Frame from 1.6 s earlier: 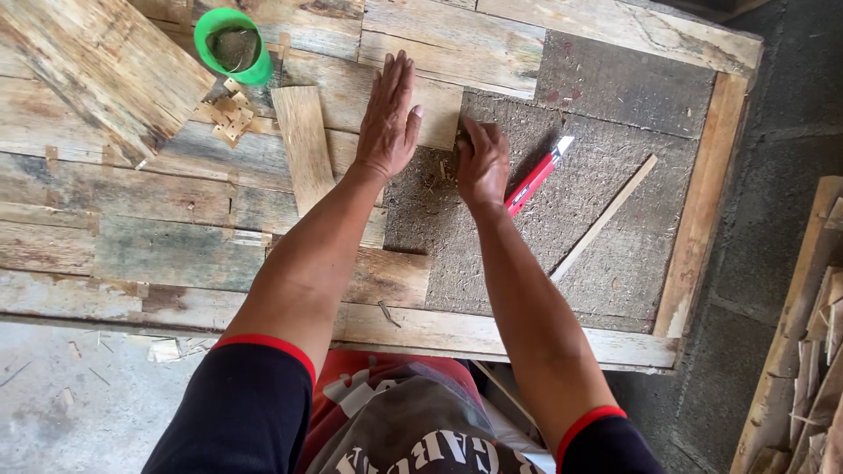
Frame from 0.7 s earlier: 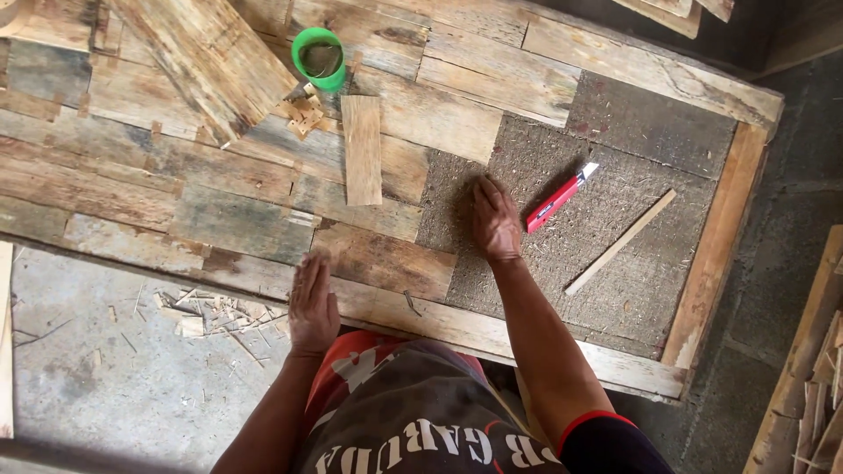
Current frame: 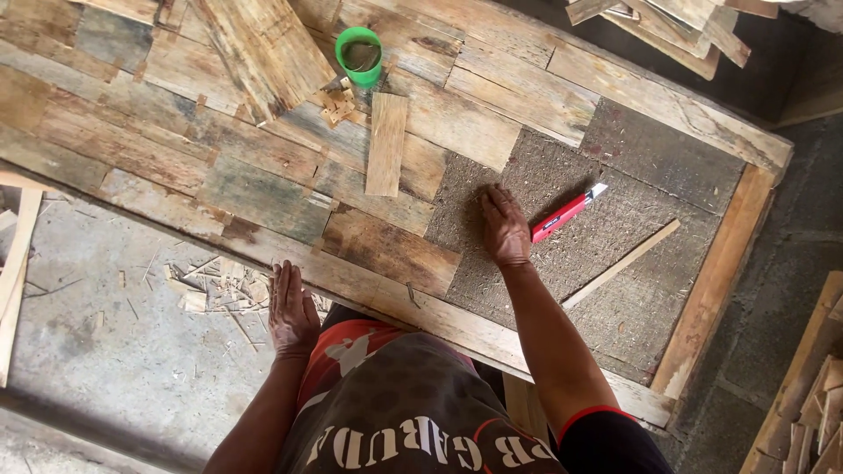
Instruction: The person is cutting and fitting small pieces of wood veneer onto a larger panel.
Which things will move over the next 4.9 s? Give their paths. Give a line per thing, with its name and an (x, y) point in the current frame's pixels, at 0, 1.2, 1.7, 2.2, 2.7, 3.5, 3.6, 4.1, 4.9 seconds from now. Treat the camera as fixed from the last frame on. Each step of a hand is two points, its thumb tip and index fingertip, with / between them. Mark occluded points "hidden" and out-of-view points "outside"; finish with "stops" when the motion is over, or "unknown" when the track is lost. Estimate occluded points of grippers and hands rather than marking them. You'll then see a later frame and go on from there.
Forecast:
red utility knife: (566, 213) (566, 213) (566, 213) (566, 213) (591, 205) (554, 264) (545, 266) (549, 273) (549, 273)
thin wood strip: (620, 265) (620, 265) (620, 265) (620, 265) (620, 265) (620, 265) (620, 265) (634, 247) (428, 175)
small rectangular veneer piece: (386, 145) (386, 145) (386, 145) (386, 145) (386, 145) (410, 132) (411, 132) (403, 135) (410, 188)
small pale wood block: hidden hidden hidden hidden (259, 247) (365, 82) stops
left hand: (303, 291)/(294, 266) (315, 266)/(335, 265) (229, 289)/(251, 295) (245, 303)/(229, 314) (272, 246)/(243, 234) (407, 170)/(393, 148) (407, 168)/(394, 148) (393, 162)/(390, 158) (402, 217)/(400, 211)
right hand: (484, 210)/(482, 190) (412, 238)/(412, 232) (413, 236)/(407, 229) (503, 220)/(501, 215) (555, 236)/(570, 217) (542, 292)/(558, 283) (539, 296)/(556, 287) (577, 290)/(596, 301) (438, 249)/(437, 243)

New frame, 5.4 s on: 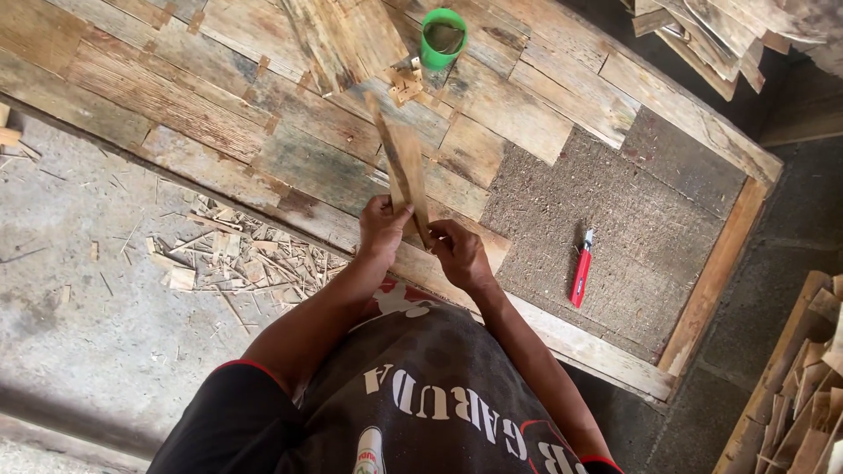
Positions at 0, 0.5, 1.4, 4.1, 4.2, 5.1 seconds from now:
red utility knife: (582, 269) (582, 269) (582, 269) (474, 208) (470, 210) (365, 197)
thin wood strip: (398, 169) (260, 109) (234, 104) stops
small rectangular veneer piece: (407, 171) (278, 119) (269, 119) stops
large veneer sheet: (346, 39) (346, 39) (335, 11) (338, 111) (333, 122) (164, 188)
left hand: (411, 205)/(402, 202) (287, 141)/(284, 146) (398, 67)/(420, 43) (173, 6)/(151, 7) (179, 18)/(171, 44) (195, 222)/(186, 224)
right hand: (435, 238)/(433, 230) (479, 269)/(478, 262) (499, 288)/(502, 282) (462, 209)/(452, 199) (462, 215)/(451, 224) (351, 207)/(349, 208)

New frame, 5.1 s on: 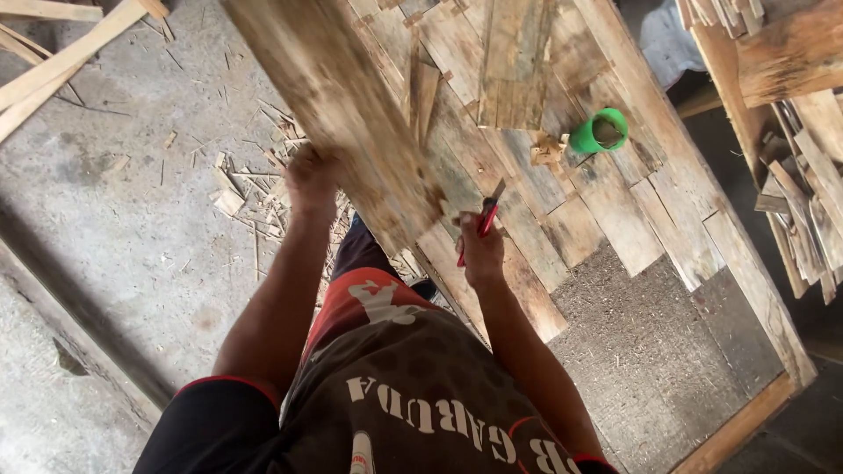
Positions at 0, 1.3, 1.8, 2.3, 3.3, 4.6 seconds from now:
red utility knife: (485, 221) (484, 189) (529, 197) (471, 204) (476, 177) (478, 176)
thin wood strip: (410, 82) (471, 163) (513, 159) (510, 112) stops
small rectangular veneer piece: (427, 100) (489, 152) (534, 165) (528, 138) stops
large veneer sheet: (342, 112) (332, 97) (390, 118) (373, 120) (347, 91) (349, 85)
left hand: (343, 153)/(336, 150) (328, 129)/(319, 126) (377, 138)/(375, 135) (353, 155)/(355, 157) (321, 115)/(280, 46) (328, 105)/(280, 39)
right hand: (466, 221)/(461, 219) (459, 199)/(473, 199) (509, 202)/(530, 204) (460, 210)/(475, 210) (457, 185)/(467, 188) (463, 174)/(470, 174)

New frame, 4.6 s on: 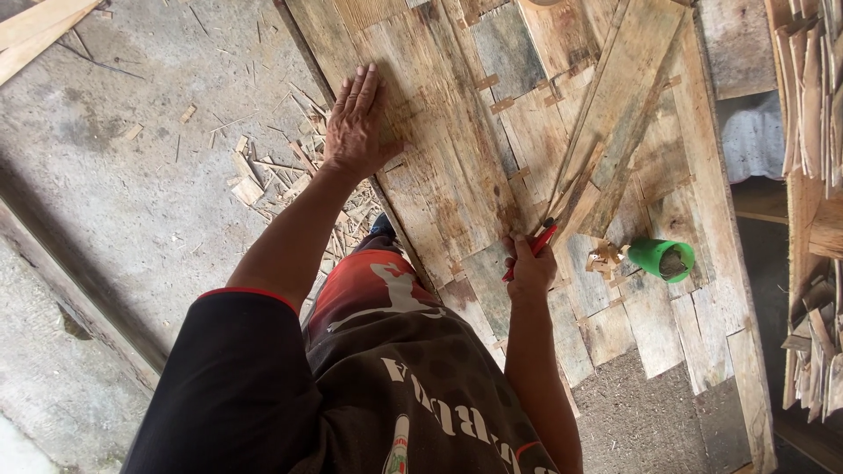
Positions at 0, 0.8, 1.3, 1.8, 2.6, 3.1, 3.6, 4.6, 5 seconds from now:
red utility knife: (537, 245) (544, 241) (545, 241) (547, 241) (542, 213) (447, 95) (431, 55) stops
large veneer sheet: (437, 134) (441, 132) (440, 131) (440, 131) (434, 135) (421, 145) (430, 150) stops
left hand: (411, 148)/(382, 76) (418, 147)/(387, 75) (419, 147)/(385, 75) (416, 148)/(384, 76) (411, 129)/(379, 74) (424, 127)/(400, 57) (428, 131)/(414, 65) stops
right hand: (519, 236)/(524, 237) (527, 236)/(530, 234) (529, 235)/(531, 231) (530, 235)/(530, 232) (530, 211)/(526, 213) (449, 114)/(458, 74) (442, 72)/(438, 37) stops

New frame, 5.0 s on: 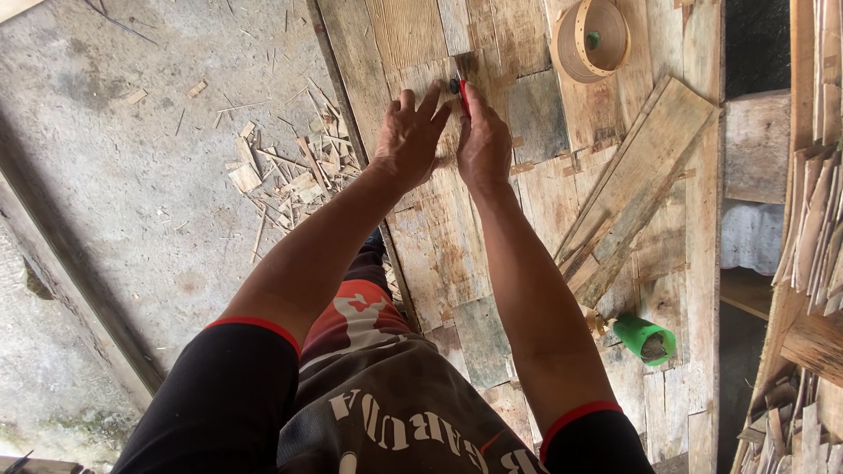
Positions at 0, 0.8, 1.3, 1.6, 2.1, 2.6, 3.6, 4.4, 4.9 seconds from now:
red utility knife: (464, 95) (461, 102) (471, 108) (487, 118) (667, 343) outside outside outside outside
large veneer sheet: (443, 191) (443, 194) (447, 194) (460, 191) (567, 345) outside outside outside outside
left hand: (445, 169)/(445, 102) (445, 173)/(434, 102) (430, 172)/(396, 146) (454, 209)/(453, 203) (549, 358)/(560, 348) outside outside/(584, 473) outside outside
right hand: (470, 113)/(472, 83) (479, 118)/(469, 92) (478, 128)/(480, 92) (493, 140)/(501, 102) (648, 353)/(700, 346) outside outside outside outside

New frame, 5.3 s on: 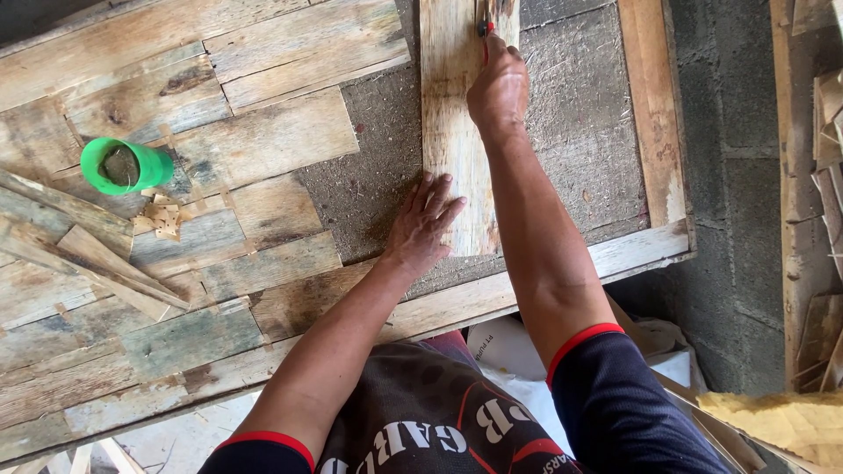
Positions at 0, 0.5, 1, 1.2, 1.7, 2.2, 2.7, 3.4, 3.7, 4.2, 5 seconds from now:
red utility knife: (487, 32) (485, 40) (487, 50) (487, 57) (489, 71) (490, 80) (492, 92) (489, 111) (489, 116) (488, 133) (487, 147)
large veneer sheet: (458, 128) (456, 127) (456, 128) (457, 131) (461, 134) (462, 134) (463, 138) (464, 145) (466, 145) (464, 150) (467, 152)
right hand: (500, 74)/(497, 36) (501, 85)/(496, 45) (504, 99)/(495, 54) (506, 105)/(498, 62) (505, 116)/(499, 74) (505, 127)/(498, 85) (505, 135)/(497, 95) (507, 150)/(500, 113) (506, 157)/(498, 123) (498, 176)/(501, 139) (500, 186)/(500, 155)

